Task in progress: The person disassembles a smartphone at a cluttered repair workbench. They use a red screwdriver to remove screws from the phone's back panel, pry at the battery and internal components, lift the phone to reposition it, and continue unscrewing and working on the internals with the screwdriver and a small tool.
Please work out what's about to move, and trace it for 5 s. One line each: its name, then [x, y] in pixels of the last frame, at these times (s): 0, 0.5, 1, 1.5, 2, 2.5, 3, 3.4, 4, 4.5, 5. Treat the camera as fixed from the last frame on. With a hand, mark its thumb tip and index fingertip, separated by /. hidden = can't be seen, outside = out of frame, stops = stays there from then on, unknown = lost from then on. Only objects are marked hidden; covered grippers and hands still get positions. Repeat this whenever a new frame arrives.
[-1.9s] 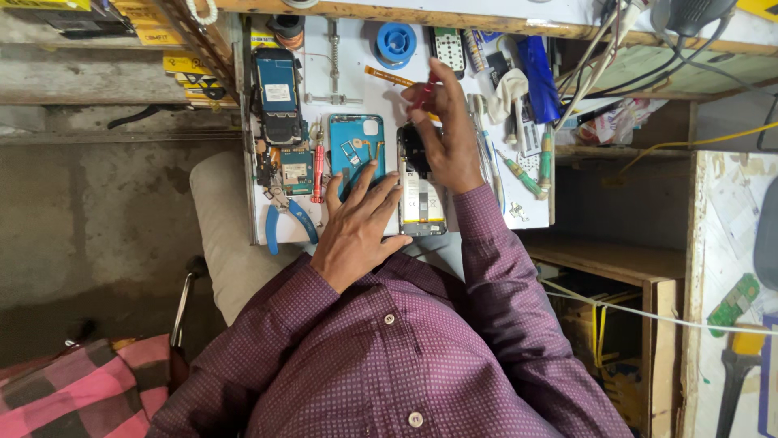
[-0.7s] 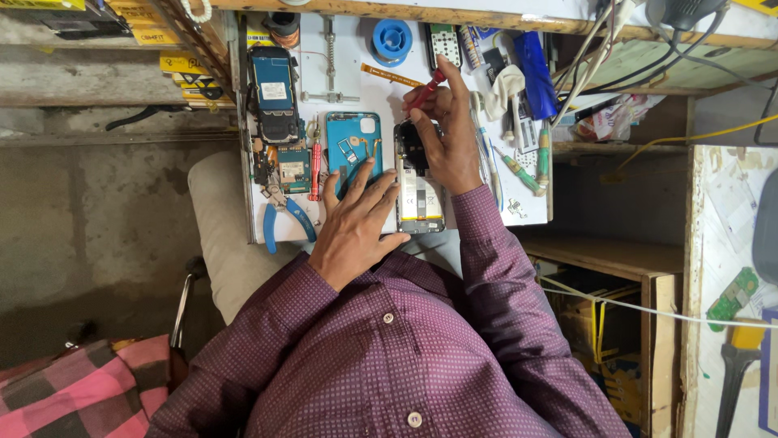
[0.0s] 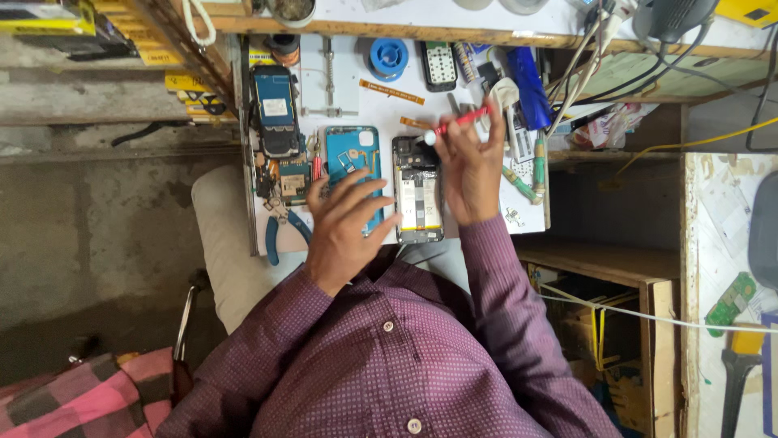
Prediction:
red precision screwdriver: [459, 122] [447, 190] [437, 198] [466, 218] [470, 256] [450, 249] [452, 249] [441, 242] [423, 220] [438, 222] [449, 225]
opened smartphone with exposed battery: [418, 190] [418, 190] [418, 190] [418, 190] [418, 190] [415, 189] [426, 191] [416, 189] [396, 165] [409, 168] [415, 172]
left hand: [402, 219]/[390, 203] [395, 213]/[392, 194] [392, 213]/[392, 201] [362, 207]/[358, 204] [363, 177]/[357, 173] [382, 152]/[382, 139] [404, 166]/[398, 140] [403, 171]/[402, 131] [379, 151]/[377, 95] [395, 159]/[397, 114] [406, 160]/[402, 114]
right hand: [456, 129]/[489, 99] [446, 195]/[468, 164] [431, 204]/[455, 173] [456, 222]/[489, 190] [446, 254]/[461, 231] [422, 244]/[436, 227] [420, 243]/[422, 232] [412, 243]/[404, 233] [394, 220]/[385, 215] [408, 223]/[399, 215] [420, 224]/[416, 218]

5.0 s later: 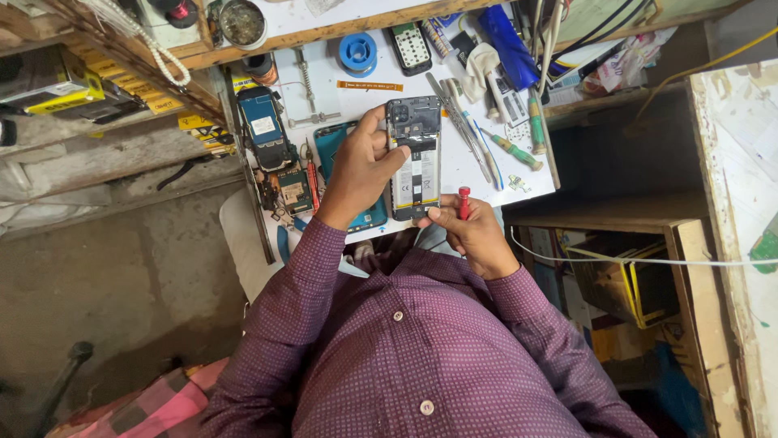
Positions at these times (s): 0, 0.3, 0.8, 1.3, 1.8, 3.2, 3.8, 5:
red precision screwdriver: [464, 204] [467, 205] [478, 224] [476, 207] [473, 225] [508, 181] [505, 180] [468, 197]
opened smartphone with exposed battery: [415, 158] [415, 159] [416, 185] [414, 161] [415, 161] [416, 155] stops
left hand: [405, 149]/[393, 105] [406, 149]/[396, 106] [409, 199]/[390, 149] [422, 221]/[404, 176] [419, 226]/[401, 178] [421, 222]/[411, 194] stops
right hand: [434, 209]/[431, 204] [436, 211]/[430, 204] [451, 228]/[438, 224] [447, 207]/[439, 201] [449, 225]/[454, 198] [488, 189]/[543, 149] [485, 189]/[537, 151] [461, 199]/[464, 178]

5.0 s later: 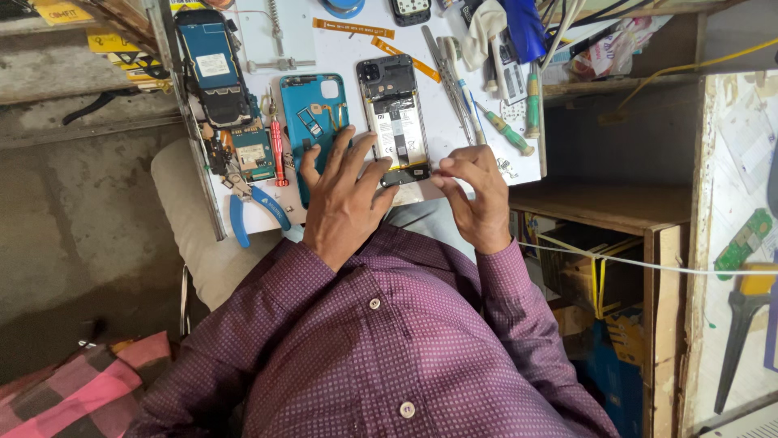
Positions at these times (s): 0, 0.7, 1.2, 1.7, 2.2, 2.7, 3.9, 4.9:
red precision screwdriver: [447, 174] [471, 154] [475, 153] [444, 169] [437, 166] [451, 160] hidden [456, 164]
right hand: [437, 174]/[446, 153] [456, 164]/[501, 123] [457, 160]/[508, 127] [443, 172]/[443, 151] [435, 172]/[433, 149] [450, 170]/[468, 133] [437, 185]/[432, 175] [449, 172]/[481, 140]

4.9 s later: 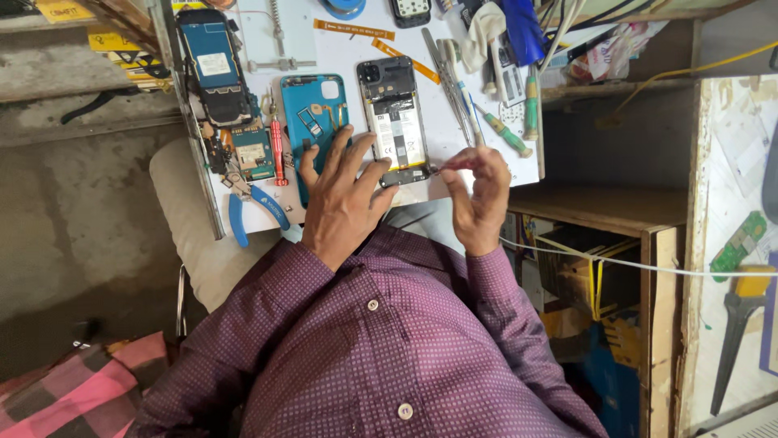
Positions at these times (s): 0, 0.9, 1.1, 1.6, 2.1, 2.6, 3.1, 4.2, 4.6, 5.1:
red precision screwdriver: [455, 165] [477, 154] [451, 166] [451, 165] [456, 157] [454, 155] [454, 153] [460, 150] [486, 145] [477, 150]
left hand: [395, 190]/[385, 168] [392, 191]/[383, 166] [392, 191]/[382, 167] [392, 191]/[382, 167] [392, 191]/[384, 168] [394, 191]/[385, 166] [394, 191]/[384, 166] [394, 192]/[385, 163] [408, 193]/[405, 172] [404, 191]/[403, 166]
right hand: [447, 174]/[480, 142] [458, 166]/[515, 130] [441, 177]/[472, 148] [445, 172]/[470, 144] [450, 164]/[476, 131] [447, 168]/[478, 129] [442, 171]/[474, 130] [441, 168]/[484, 122] [469, 158]/[524, 114] [461, 161]/[515, 119]

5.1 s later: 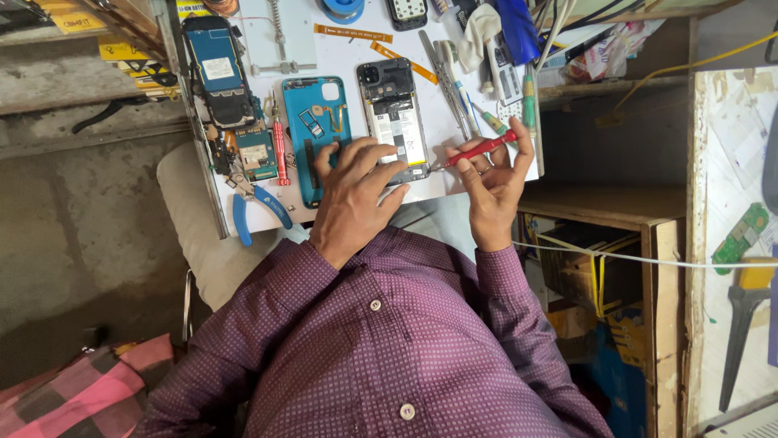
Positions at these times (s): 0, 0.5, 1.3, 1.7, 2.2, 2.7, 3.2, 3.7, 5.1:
red precision screwdriver: [478, 150] [470, 152] [488, 141] [490, 142] [477, 145] [468, 152] [462, 156] [426, 181] [447, 168]
left hand: [406, 191]/[404, 167] [414, 193]/[412, 176] [322, 170]/[313, 163] [365, 183]/[351, 157] [388, 194]/[374, 153] stops
right hand: [462, 161]/[515, 119] [455, 164]/[505, 118] [471, 151]/[528, 110] [471, 151]/[530, 113] [458, 156]/[513, 116] [449, 162]/[500, 120] [444, 167]/[494, 123] [419, 186]/[430, 172] [435, 179]/[475, 143]

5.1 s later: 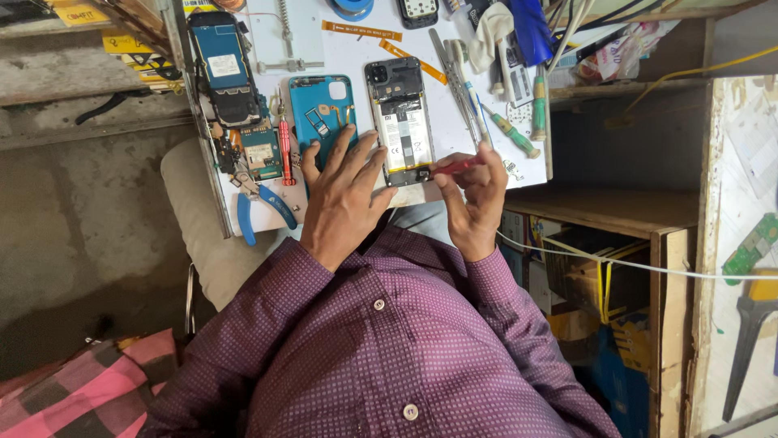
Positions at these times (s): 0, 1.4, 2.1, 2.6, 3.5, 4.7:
red precision screwdriver: [453, 168] [435, 174] [436, 169] stops
right hand: [440, 179]/[483, 144] [430, 182]/[442, 155] [431, 183]/[447, 149] [432, 180]/[454, 153] [434, 181]/[458, 147] [432, 179]/[455, 146]

